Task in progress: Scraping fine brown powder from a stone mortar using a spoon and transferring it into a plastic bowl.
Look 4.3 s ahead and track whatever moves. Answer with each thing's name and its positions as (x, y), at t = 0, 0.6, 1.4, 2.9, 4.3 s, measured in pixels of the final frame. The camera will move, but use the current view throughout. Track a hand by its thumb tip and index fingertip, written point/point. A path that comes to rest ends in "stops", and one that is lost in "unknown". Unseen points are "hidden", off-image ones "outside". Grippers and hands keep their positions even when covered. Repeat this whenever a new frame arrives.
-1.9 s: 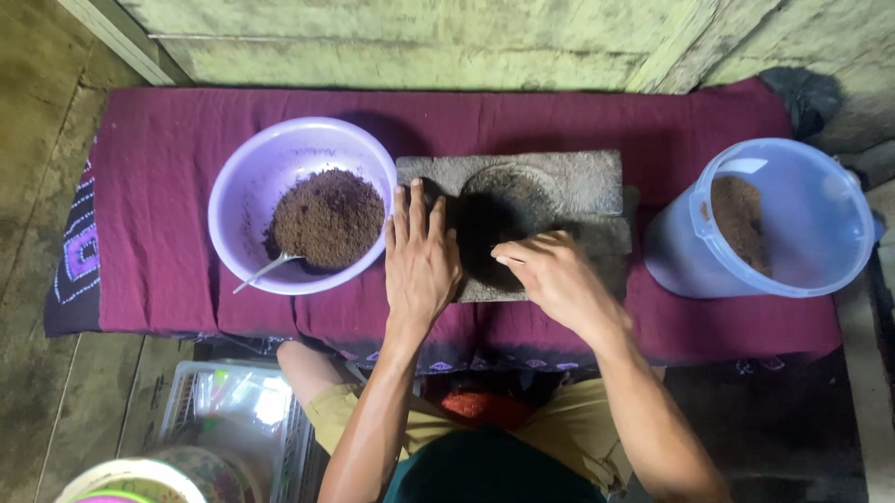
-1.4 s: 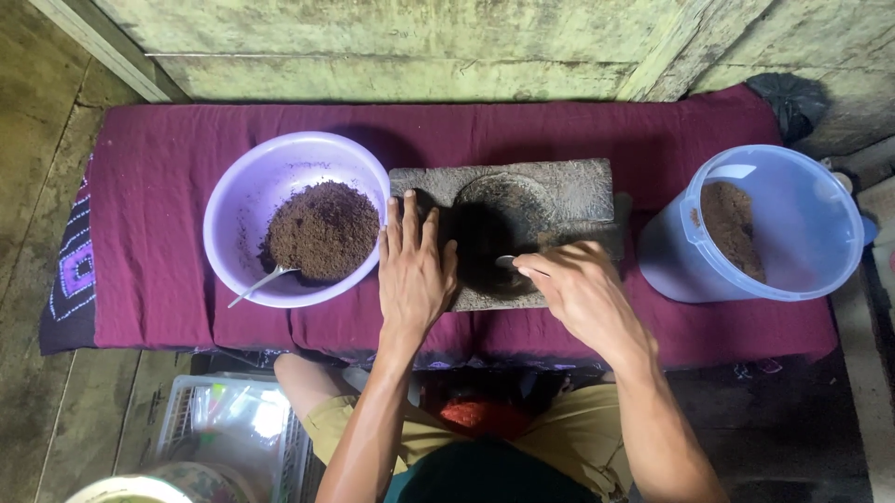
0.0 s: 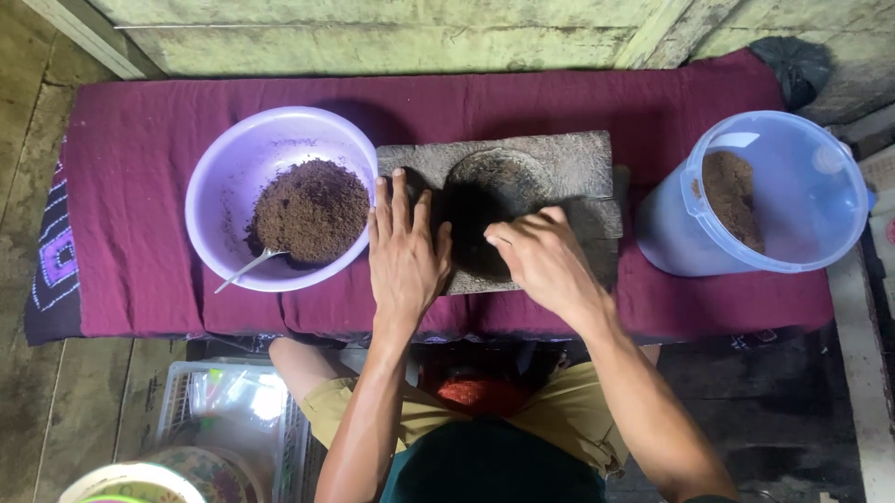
metal spoon: (509, 238) (507, 246) (537, 232) (523, 205) (539, 229)
left hand: (449, 228)/(427, 194) (448, 227)/(426, 194) (450, 229)/(428, 195) (448, 228)/(428, 193) (447, 209)/(428, 177)
right hand: (496, 241)/(490, 242) (509, 250)/(496, 251) (544, 237)/(527, 236) (535, 211)/(521, 205) (550, 217)/(540, 225)

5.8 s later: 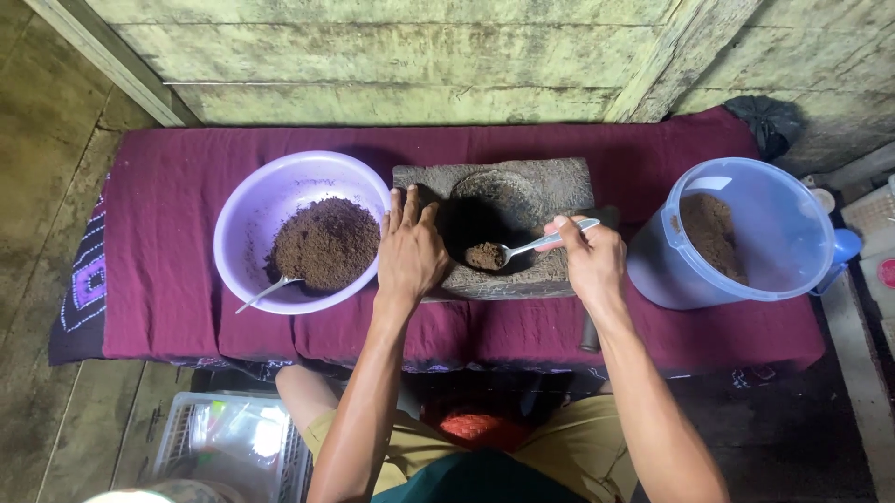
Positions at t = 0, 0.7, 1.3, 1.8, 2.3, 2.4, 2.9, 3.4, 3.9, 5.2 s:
metal spoon: (534, 245) (561, 199) (544, 186) (376, 182) (303, 186) (291, 199) (292, 206) (306, 204) (323, 205) (528, 224)
left hand: (433, 243)/(435, 208) (435, 169)/(468, 164) (445, 184)/(490, 176) (280, 219)/(323, 193) (218, 227)/(234, 214) (248, 234)/(252, 214) (268, 233)/(264, 219) (276, 225)/(280, 226) (291, 216)/(287, 239) (436, 237)/(421, 201)
right hand: (559, 219)/(545, 226) (598, 165)/(576, 185) (584, 144)/(561, 167) (398, 133)/(386, 155) (314, 162)/(306, 170) (300, 186)/(287, 187) (298, 204)/(285, 204) (308, 199)/(299, 198) (323, 195)/(315, 191) (540, 238)/(527, 233)

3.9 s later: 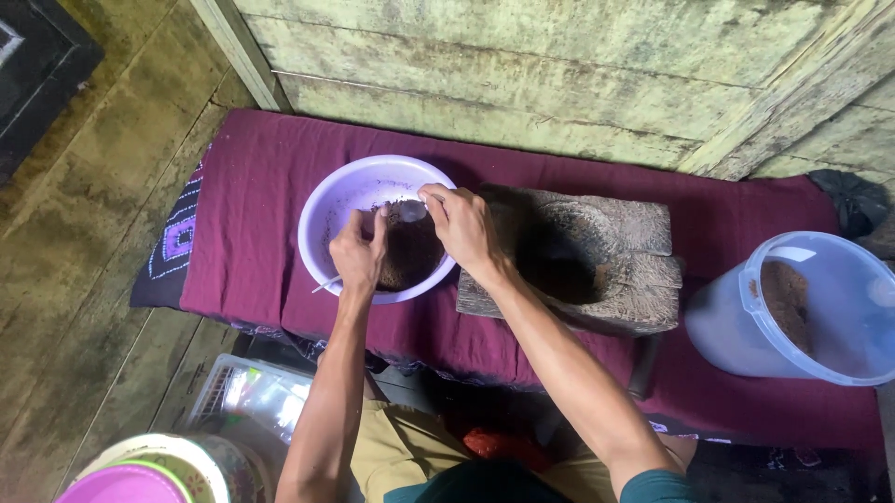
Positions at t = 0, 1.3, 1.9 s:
metal spoon: (422, 207) (616, 259) (585, 284)
left hand: (386, 211)/(375, 231) (520, 255)/(509, 218) (518, 263)/(508, 222)
right hand: (425, 197)/(417, 192) (626, 275)/(611, 268) (619, 306)/(590, 295)

